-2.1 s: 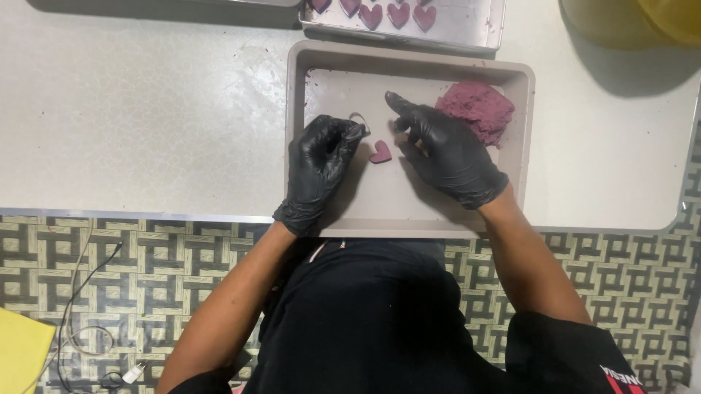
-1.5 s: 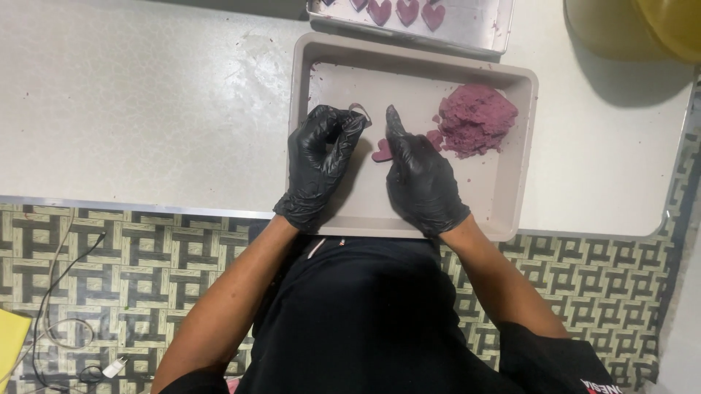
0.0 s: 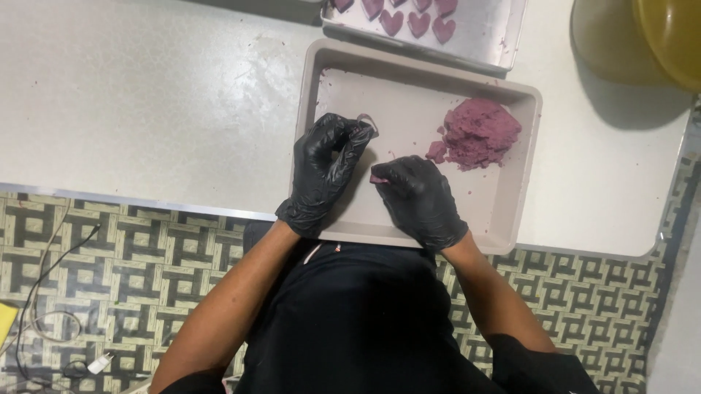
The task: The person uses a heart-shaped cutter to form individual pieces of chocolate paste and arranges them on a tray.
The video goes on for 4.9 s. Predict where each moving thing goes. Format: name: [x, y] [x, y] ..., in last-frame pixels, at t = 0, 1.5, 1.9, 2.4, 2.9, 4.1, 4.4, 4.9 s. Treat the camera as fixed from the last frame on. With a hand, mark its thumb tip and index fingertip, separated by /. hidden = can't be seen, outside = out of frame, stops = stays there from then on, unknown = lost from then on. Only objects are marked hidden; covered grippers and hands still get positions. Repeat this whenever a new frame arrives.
metal heart-shaped cutter: [367, 126] [377, 139] stops
purple paste heart: [379, 178] outside outside outside stops
left hand: [366, 128]/[366, 133] [378, 143]/[380, 138] [381, 150]/[380, 137] stops
right hand: [379, 182]/[371, 171] outside outside outside outside outside outside outside

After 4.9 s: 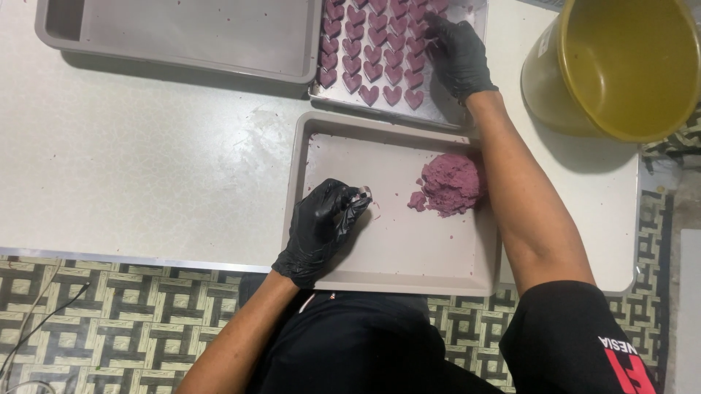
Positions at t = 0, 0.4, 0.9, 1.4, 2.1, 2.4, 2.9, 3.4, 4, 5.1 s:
metal heart-shaped cutter: [363, 195] [362, 194] [342, 186] [349, 187] [358, 189] [358, 188] [358, 189] [362, 191] [364, 197] [363, 201]
small lump of purple paste: [417, 200] [417, 200] [417, 200] [417, 200] [425, 193] hidden hidden hidden [397, 211] [399, 211]
left hand: [368, 206]/[365, 195] [361, 199]/[362, 193] [343, 179]/[342, 194] [350, 183]/[346, 198] [364, 188]/[358, 199] [363, 187]/[357, 193] [365, 187]/[361, 187] [371, 195]/[367, 190] [368, 201]/[372, 179] [369, 205]/[372, 184]
right hand: [434, 43]/[422, 17] [429, 44]/[412, 36] [392, 154]/[386, 140] [394, 248]/[393, 231] [413, 211]/[414, 198] [412, 230]/[409, 225] [441, 194]/[450, 168] [437, 190]/[442, 180] [394, 215]/[391, 198] [412, 211]/[411, 209]

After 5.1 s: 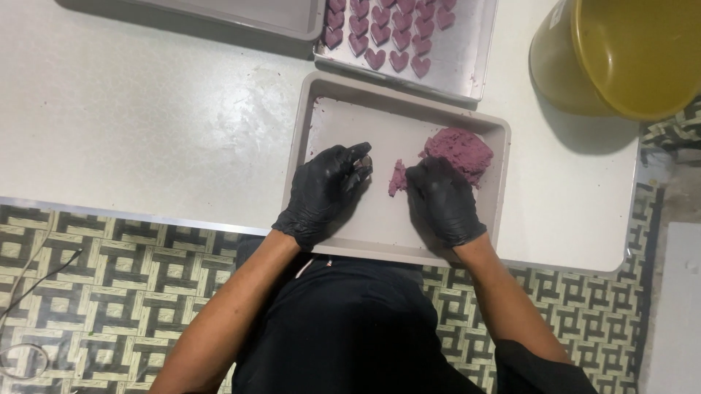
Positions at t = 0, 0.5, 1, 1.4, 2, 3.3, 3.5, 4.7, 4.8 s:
metal heart-shaped cutter: [363, 164] [363, 166] [362, 165] [363, 165] [362, 170] [363, 175] stops
small lump of purple paste: [398, 178] [398, 178] [396, 176] [397, 183] [412, 173] [410, 200] [410, 204] [378, 175] [377, 174]
left hand: [368, 168]/[373, 147] [368, 168]/[373, 147] [369, 168]/[372, 146] [368, 168]/[372, 145] [361, 181]/[367, 172] [362, 183]/[368, 162] [363, 186]/[367, 167] [368, 190]/[363, 180] [369, 185]/[364, 181]
right hand: [410, 180]/[409, 178] [408, 180]/[403, 179] [393, 179]/[394, 168] [400, 188]/[402, 177] [406, 171]/[404, 156] [407, 213]/[407, 214] [402, 215]/[395, 200] [372, 175]/[367, 165] [372, 170]/[369, 168]

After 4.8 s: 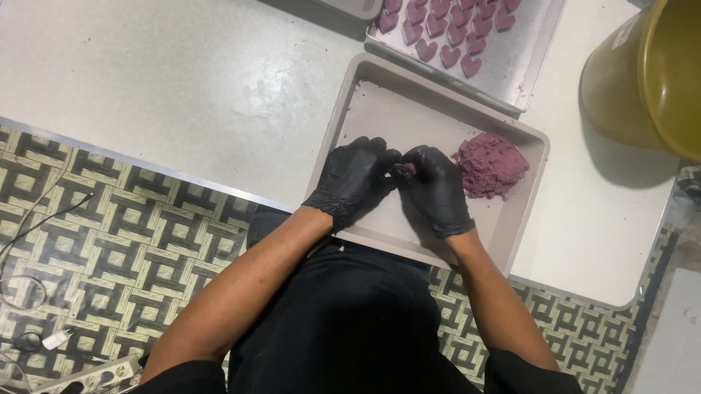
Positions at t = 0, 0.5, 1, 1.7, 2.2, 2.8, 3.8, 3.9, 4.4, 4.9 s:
left hand: [398, 179]/[394, 173] [396, 185]/[395, 173] [390, 182]/[397, 171] [386, 191]/[390, 170] [400, 211]/[404, 167] [389, 188]/[391, 180] stops
right hand: [403, 164]/[401, 161] [426, 159]/[422, 158] [403, 186]/[404, 169] [409, 178]/[409, 165] [409, 171]/[408, 164] [406, 178]/[405, 168] [406, 197]/[407, 196] [407, 199]/[409, 199] [407, 185]/[417, 192] [411, 178]/[412, 173]

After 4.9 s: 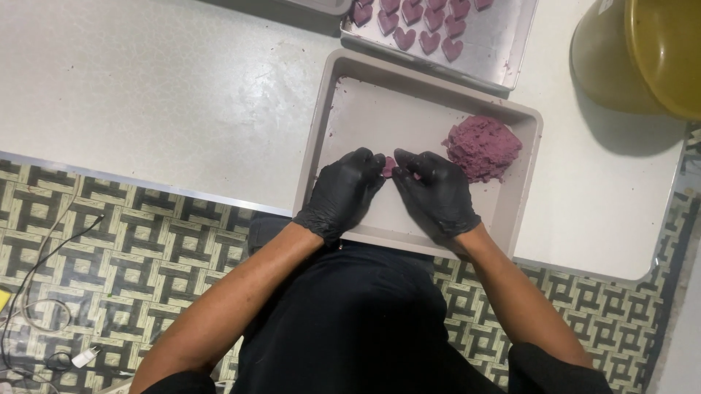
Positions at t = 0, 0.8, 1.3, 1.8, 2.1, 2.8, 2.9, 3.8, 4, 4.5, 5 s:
right hand: [400, 169]/[401, 164] [402, 151]/[401, 147] [407, 186]/[396, 169] [400, 182]/[395, 172] [392, 172]/[393, 160] [409, 181]/[407, 163] [409, 180]/[407, 158] [397, 178]/[394, 168] [395, 183]/[396, 172] [422, 181]/[420, 168] [397, 184]/[399, 175]

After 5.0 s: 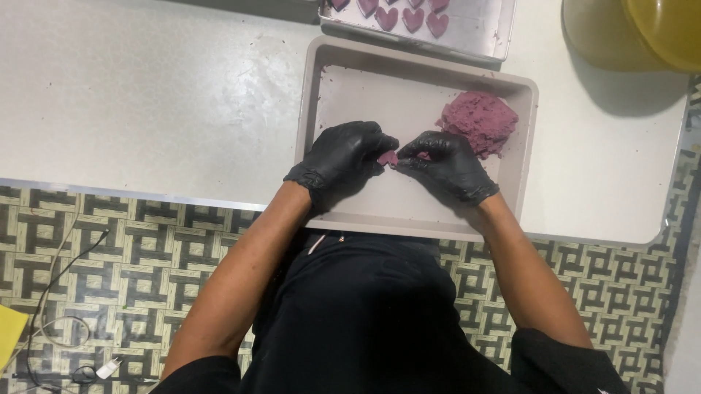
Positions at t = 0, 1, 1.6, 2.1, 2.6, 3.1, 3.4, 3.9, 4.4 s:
left hand: [380, 173]/[388, 161] [383, 175]/[383, 166] [373, 194]/[368, 179] [387, 202]/[393, 162] [387, 200]/[394, 162] [394, 201]/[384, 146] [404, 204]/[392, 144] [399, 200]/[395, 145] [397, 205]/[395, 150]
right hand: [392, 169]/[393, 161] [398, 165]/[398, 158] [387, 148]/[382, 141] [392, 152]/[377, 150] [413, 149]/[398, 146] [419, 165]/[406, 151] [413, 167]/[409, 144] [414, 164]/[400, 159] [414, 167]/[405, 159]

